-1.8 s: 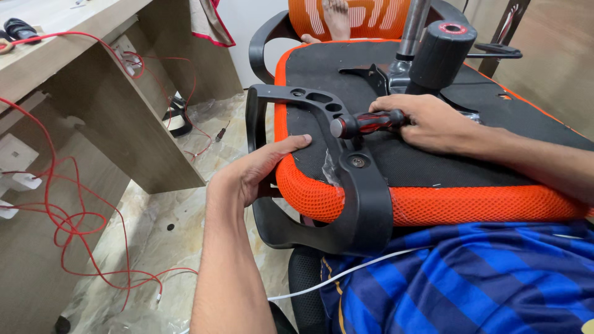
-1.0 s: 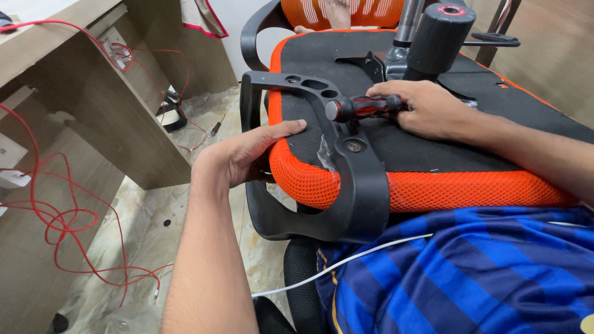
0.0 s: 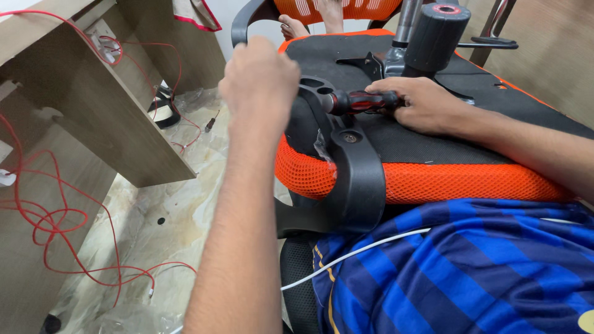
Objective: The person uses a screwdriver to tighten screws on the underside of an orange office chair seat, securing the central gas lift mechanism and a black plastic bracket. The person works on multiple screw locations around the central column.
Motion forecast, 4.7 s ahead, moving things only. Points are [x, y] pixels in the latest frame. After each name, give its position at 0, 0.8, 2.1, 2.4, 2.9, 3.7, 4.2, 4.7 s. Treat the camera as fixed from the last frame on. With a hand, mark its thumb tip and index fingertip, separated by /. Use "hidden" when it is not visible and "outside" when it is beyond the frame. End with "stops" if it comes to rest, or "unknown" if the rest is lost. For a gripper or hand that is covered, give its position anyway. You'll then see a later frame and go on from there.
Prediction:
red and black screwdriver: [368, 101] [374, 105] [384, 19] [382, 18] [377, 19] [375, 19] [373, 20] [369, 21]
left hand: [288, 58]/[274, 61] [320, 79]/[331, 64] [358, 71]/[350, 73] [363, 87]/[365, 81] [375, 86]/[369, 80] [377, 90]/[362, 88] [379, 89]/[364, 87] [380, 91]/[357, 80]
right hand: [391, 111]/[369, 86] [405, 110]/[369, 91] [376, 27]/[372, 3] [374, 31]/[371, 14] [374, 32]/[371, 18] [361, 46]/[358, 30] [361, 45]/[359, 25] [358, 43]/[354, 26]

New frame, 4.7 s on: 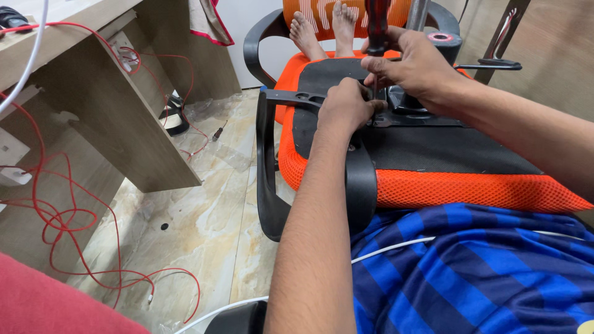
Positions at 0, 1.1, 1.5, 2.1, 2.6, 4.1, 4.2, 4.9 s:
right hand: [366, 62]/[363, 46] [375, 56]/[373, 48] [371, 63]/[377, 37] [369, 62]/[370, 42] [375, 60]/[377, 39] [368, 65]/[368, 45] [372, 62]/[372, 48] [376, 66]/[374, 63]

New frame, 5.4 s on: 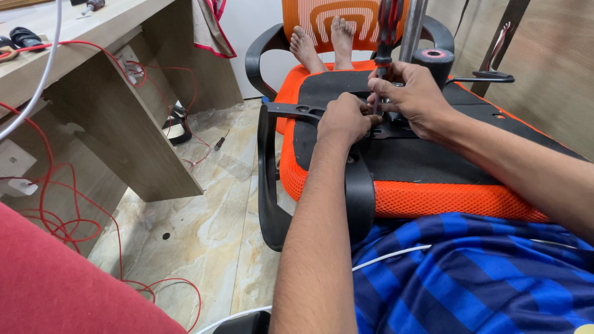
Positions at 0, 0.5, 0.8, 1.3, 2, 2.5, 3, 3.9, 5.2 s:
red and black screwdriver: [384, 54] [383, 54] [389, 52] [385, 53] [376, 50] [385, 47] [397, 45] [387, 89] [382, 95]
left hand: [381, 122]/[369, 114] [379, 117]/[363, 110] [381, 117]/[371, 111] [380, 119]/[372, 111] [380, 118]/[371, 115] [387, 121]/[370, 114] [384, 137]/[372, 123] [381, 115]/[373, 117] [372, 98]/[366, 107]
right hand: [372, 81]/[370, 81] [374, 80]/[370, 76] [377, 82]/[376, 78] [373, 86]/[370, 75] [376, 63]/[366, 61] [386, 55]/[374, 48] [388, 52]/[387, 50] [378, 107]/[379, 113] [374, 115]/[374, 111]

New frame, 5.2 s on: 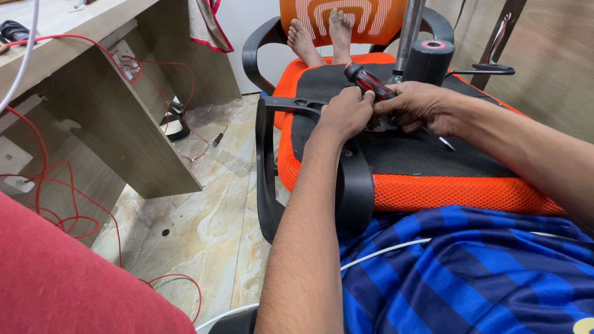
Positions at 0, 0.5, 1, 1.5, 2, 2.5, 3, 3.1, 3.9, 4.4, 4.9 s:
red and black screwdriver: [381, 89] [389, 96] [395, 103] [390, 88] [379, 90] [376, 100] stops
left hand: [371, 92]/[365, 101] [375, 99]/[371, 102] [363, 116]/[371, 119] [377, 131]/[375, 117] [367, 89]/[360, 101] [358, 112]/[355, 109] [362, 122]/[362, 118] [362, 122]/[363, 117] [363, 127]/[363, 118] stops
right hand: [373, 109]/[373, 105] [384, 123]/[382, 119] [394, 126]/[396, 129] [386, 105]/[387, 105] [375, 109]/[375, 109] [375, 120]/[376, 114] [370, 121]/[370, 114] [371, 123]/[370, 115] [374, 124]/[372, 113] [370, 121]/[382, 113] [377, 119]/[380, 106]

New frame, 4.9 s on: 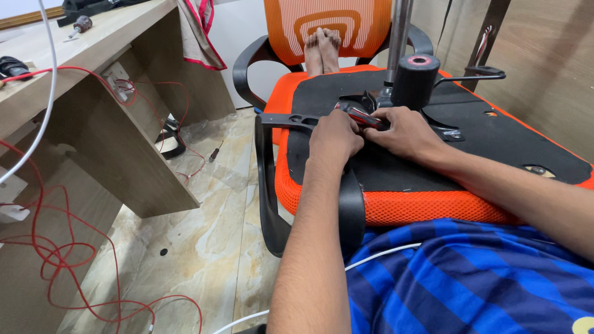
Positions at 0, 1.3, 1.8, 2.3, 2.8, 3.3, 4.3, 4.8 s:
red and black screwdriver: [367, 119] [385, 57] [399, 54] [399, 55] [383, 55] [370, 55] [372, 54] [382, 57]
left hand: [357, 141]/[357, 132] [357, 139]/[353, 135] [357, 138]/[350, 132] [354, 136]/[351, 133] [369, 139]/[356, 126] [368, 125]/[365, 120] [365, 120]/[361, 117] [368, 119]/[362, 118]
right hand: [368, 134]/[371, 121] [380, 56]/[374, 56] [397, 43]/[392, 42] [398, 43]/[392, 42] [379, 52]/[369, 50] [368, 70]/[369, 48] [359, 67]/[361, 60] [362, 77]/[367, 60]

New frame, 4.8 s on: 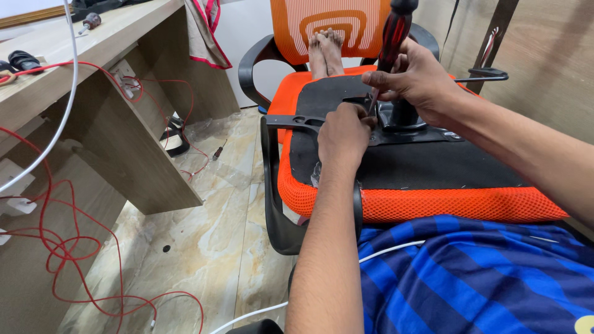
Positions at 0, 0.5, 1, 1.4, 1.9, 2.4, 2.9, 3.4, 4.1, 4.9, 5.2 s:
red and black screwdriver: [388, 56] [380, 56] [377, 57] [381, 56] [375, 60] [365, 60] [373, 58] [380, 58] [374, 54] [374, 55] [367, 54]
left hand: [373, 118]/[367, 118] [374, 123]/[366, 121] [375, 124]/[365, 120] [372, 122]/[362, 118] [371, 122]/[357, 123] [364, 127]/[355, 122] [369, 127]/[356, 121] [370, 122]/[356, 121] [370, 130]/[360, 123] [368, 122]/[362, 120] [368, 123]/[360, 122]
right hand: [368, 76]/[374, 59] [367, 76]/[376, 62] [366, 77]/[377, 69] [368, 73]/[364, 70] [367, 86]/[367, 76] [366, 94]/[359, 94] [364, 91]/[358, 82] [363, 76]/[364, 72] [369, 73]/[362, 73] [359, 82]/[368, 68] [367, 75]/[360, 72]

